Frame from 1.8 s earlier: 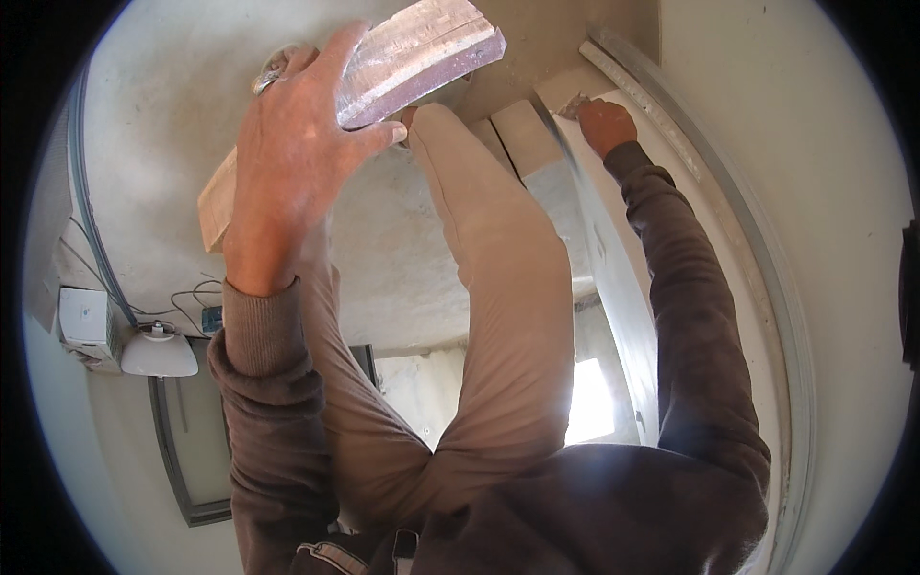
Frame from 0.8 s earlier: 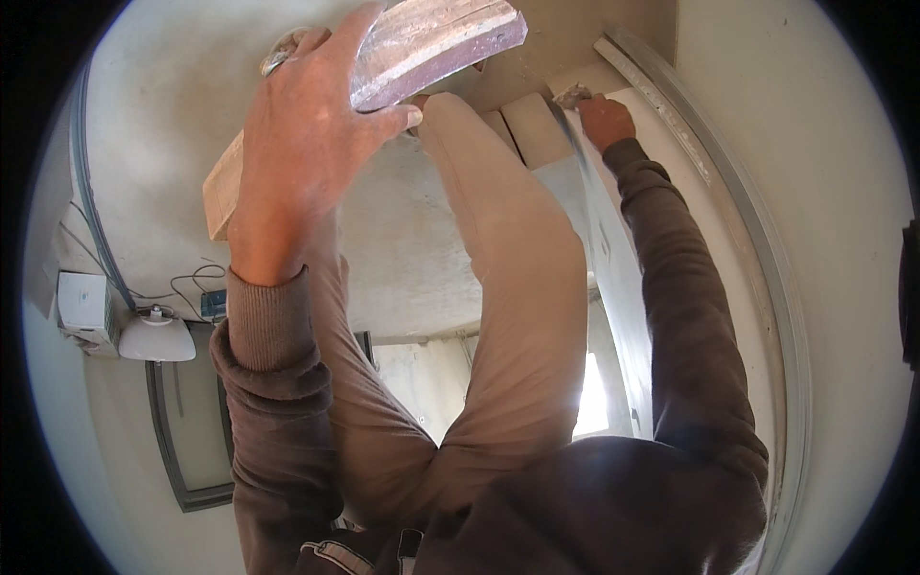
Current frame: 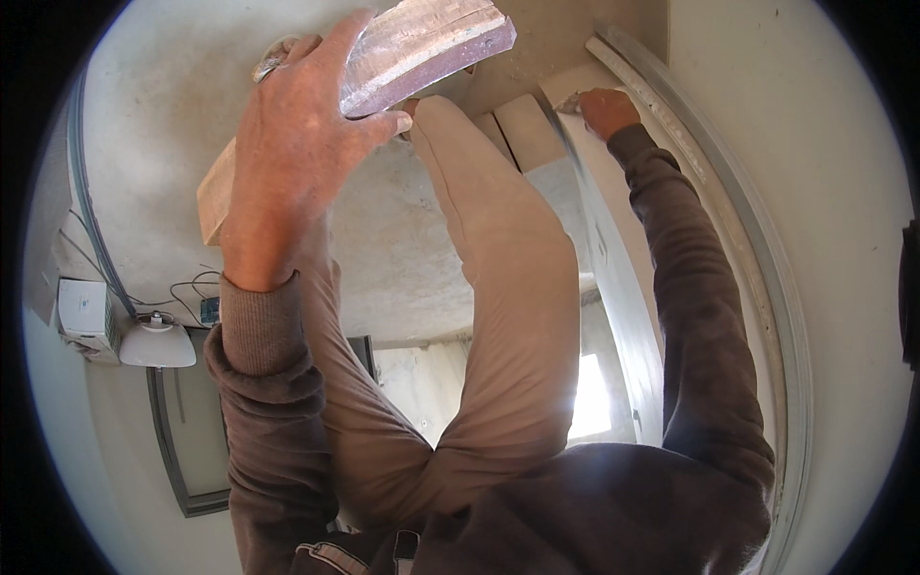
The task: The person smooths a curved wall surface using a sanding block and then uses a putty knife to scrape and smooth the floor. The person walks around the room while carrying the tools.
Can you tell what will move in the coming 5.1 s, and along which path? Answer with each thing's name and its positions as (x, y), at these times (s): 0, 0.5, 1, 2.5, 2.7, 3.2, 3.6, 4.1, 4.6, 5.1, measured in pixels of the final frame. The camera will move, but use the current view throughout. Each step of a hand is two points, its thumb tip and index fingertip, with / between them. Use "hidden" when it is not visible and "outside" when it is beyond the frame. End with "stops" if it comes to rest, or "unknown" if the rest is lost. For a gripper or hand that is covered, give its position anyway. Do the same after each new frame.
putty knife with grey and yellow handle: (579, 105) (566, 109) (586, 104) (566, 93) (562, 95) (568, 88) (547, 111) (643, 150) (632, 135) (628, 128)
left hand: (402, 109)/(381, 12) (385, 107)/(366, 19) (386, 112)/(368, 19) (390, 106)/(376, 15) (388, 108)/(373, 14) (388, 107)/(377, 10) (398, 112)/(385, 16) (387, 118)/(363, 25) (383, 120)/(355, 31) (374, 121)/(348, 29)
right hand: (589, 110)/(590, 109) (572, 112)/(575, 113) (593, 110)/(596, 109) (565, 97)/(568, 100) (564, 102)/(567, 106) (563, 97)/(566, 101) (555, 131)/(550, 122) (642, 159)/(641, 157) (633, 144)/(634, 145) (628, 137)/(630, 141)

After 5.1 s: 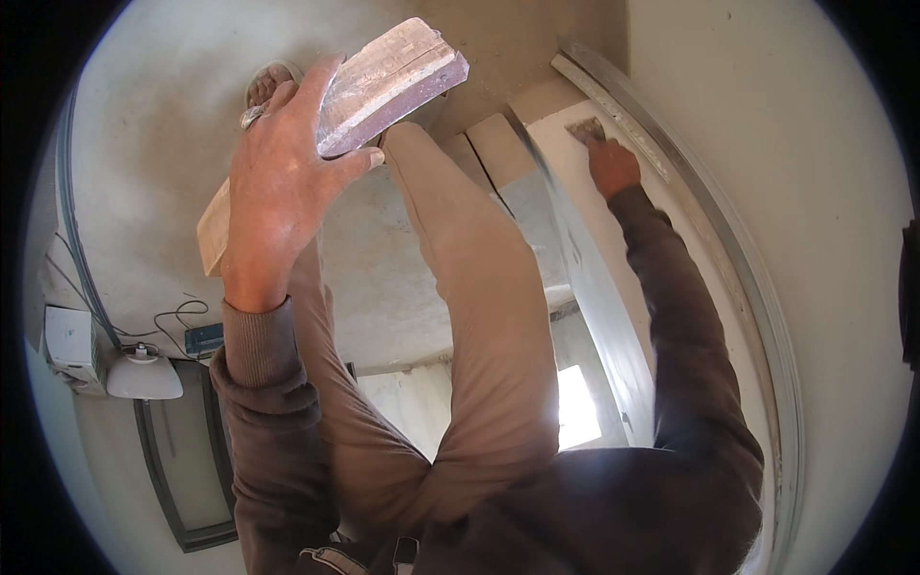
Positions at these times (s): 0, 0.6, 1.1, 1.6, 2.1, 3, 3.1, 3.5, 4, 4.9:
wooden sanding block: (333, 119) (335, 116) (342, 114) (345, 112) (344, 113) (347, 113) (351, 111) (350, 111) (355, 105) (413, 155)
putty knife with grey and yellow handle: (594, 139) (597, 146) (578, 145) (576, 143) (645, 207) (640, 192) (625, 175) (624, 173) (608, 166) (490, 102)
left hand: (360, 149)/(335, 61) (366, 148)/(340, 60) (371, 144)/(343, 56) (373, 143)/(343, 56) (375, 144)/(343, 58) (382, 145)/(347, 59) (386, 142)/(351, 54) (384, 142)/(349, 56) (401, 129)/(352, 45) (428, 88)/(426, 96)
right hand: (594, 149)/(596, 152) (598, 161)/(599, 158) (582, 159)/(583, 158) (573, 155)/(575, 157) (649, 226)/(645, 210) (643, 211)/(638, 194) (627, 192)/(625, 179) (621, 188)/(623, 183) (614, 191)/(606, 162) (501, 168)/(511, 104)

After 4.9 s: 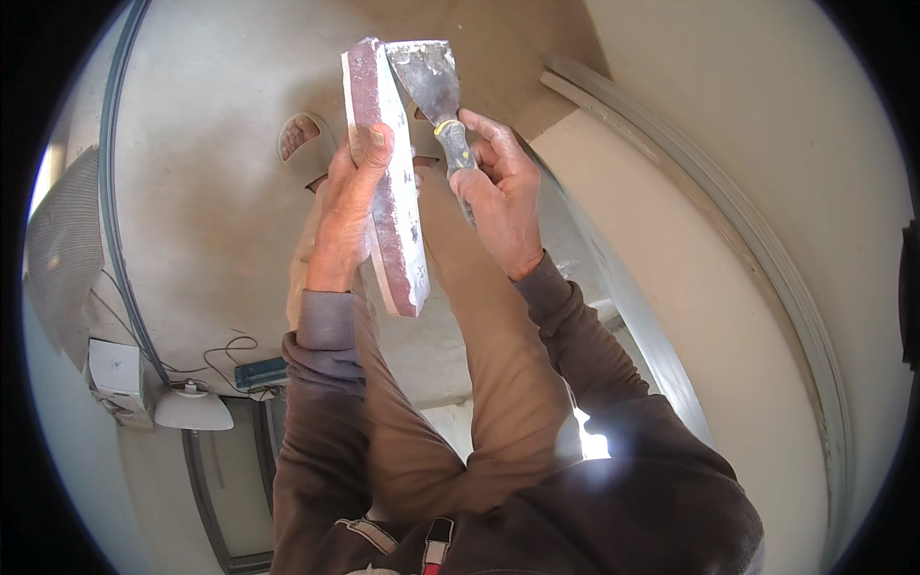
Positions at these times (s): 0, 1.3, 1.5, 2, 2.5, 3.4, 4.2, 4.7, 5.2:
wooden sanding block: (387, 180) (393, 150) (390, 150) (396, 133) (498, 151) (598, 170) (610, 151) (582, 172) (592, 152)
putty knife with grey and yellow handle: (444, 124) (363, 166) (362, 164) (347, 144) (322, 140) (316, 149) (315, 149) (318, 151) (310, 154)
left hand: (375, 124)/(397, 130) (358, 125)/(403, 105) (352, 125)/(404, 101) (312, 106)/(353, 88) (298, 98)/(344, 76) (293, 104)/(340, 84) (291, 110)/(340, 90) stops
right hand: (465, 178)/(465, 121) (424, 210)/(393, 191) (404, 228)/(390, 214) (414, 209)/(416, 165) (528, 212)/(527, 144) (608, 198)/(599, 166) (615, 181)/(605, 155) (602, 187)/(590, 165) (601, 179)/(592, 159)

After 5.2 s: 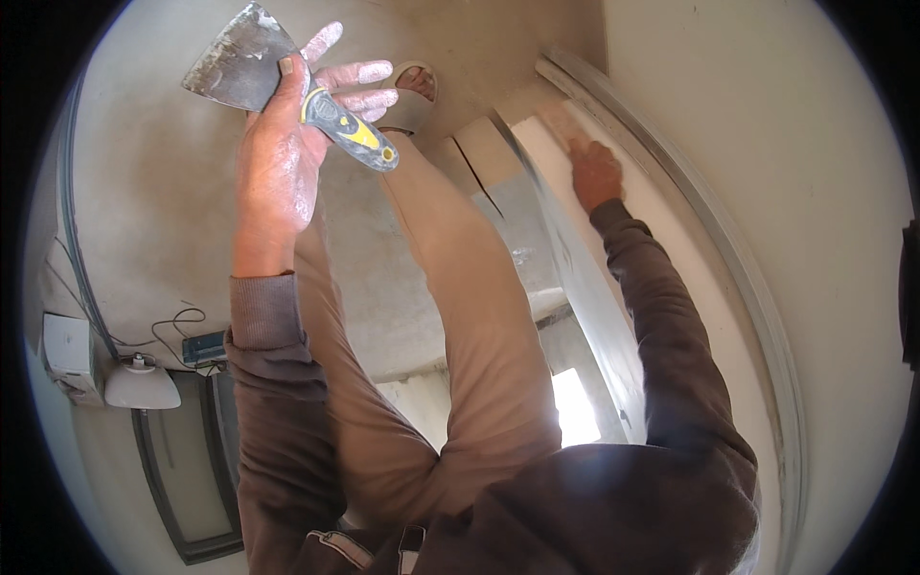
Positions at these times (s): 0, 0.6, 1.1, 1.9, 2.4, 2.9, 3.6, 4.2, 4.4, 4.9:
wooden sanding block: (575, 141) (600, 166) (561, 153) (619, 170) (638, 194) (649, 240) (686, 259) (691, 280) (726, 313) (737, 332)
putty knife with grey and yellow handle: (303, 98) (308, 95) (309, 86) (316, 80) (325, 74) (228, 139) (187, 301) (191, 322) (193, 307) (178, 304)
left hand: (299, 49)/(348, 41) (301, 43)/(346, 37) (302, 37)/(348, 31) (311, 26)/(352, 27) (319, 26)/(357, 21) (197, 119)/(231, 82) (171, 289)/(184, 262) (180, 306)/(191, 283) (183, 298)/(192, 274) (169, 294)/(177, 268)
right hand: (580, 168)/(574, 148) (609, 206)/(601, 171) (575, 183)/(567, 156) (635, 209)/(624, 171) (648, 238)/(643, 200) (661, 277)/(660, 242) (686, 303)/(688, 269) (696, 308)/(695, 279) (720, 344)/(731, 314) (729, 363)/(741, 337)

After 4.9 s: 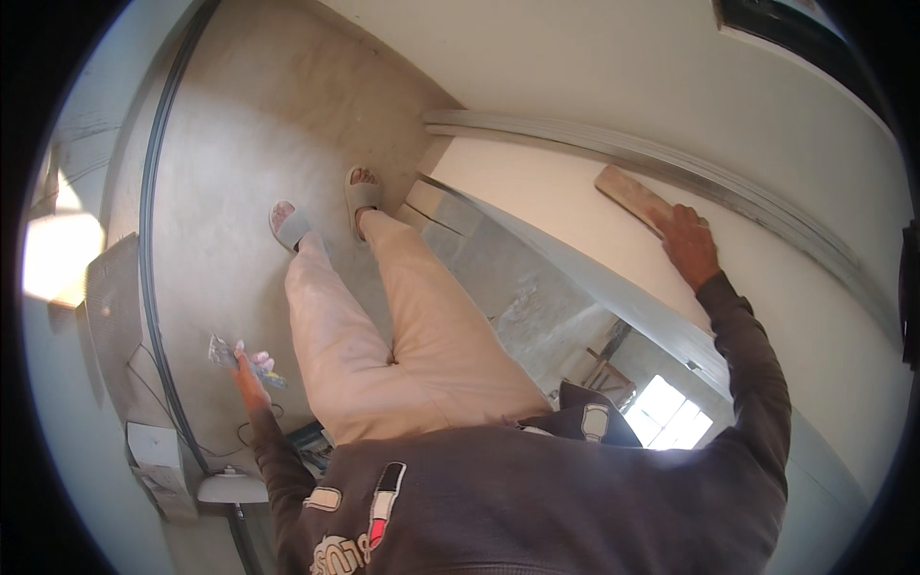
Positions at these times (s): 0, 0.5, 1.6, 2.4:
wooden sanding block: (648, 207) (624, 206) (625, 204) (507, 177)
putty knife with grey and yellow handle: (244, 361) (243, 363) (246, 361) (249, 383)
left hand: (237, 350)/(240, 342) (236, 352)/(242, 344) (237, 349)/(246, 343) (243, 373)/(257, 369)
right hand: (668, 238)/(652, 207) (641, 228)/(627, 205) (633, 224)/(629, 211) (548, 210)/(501, 195)

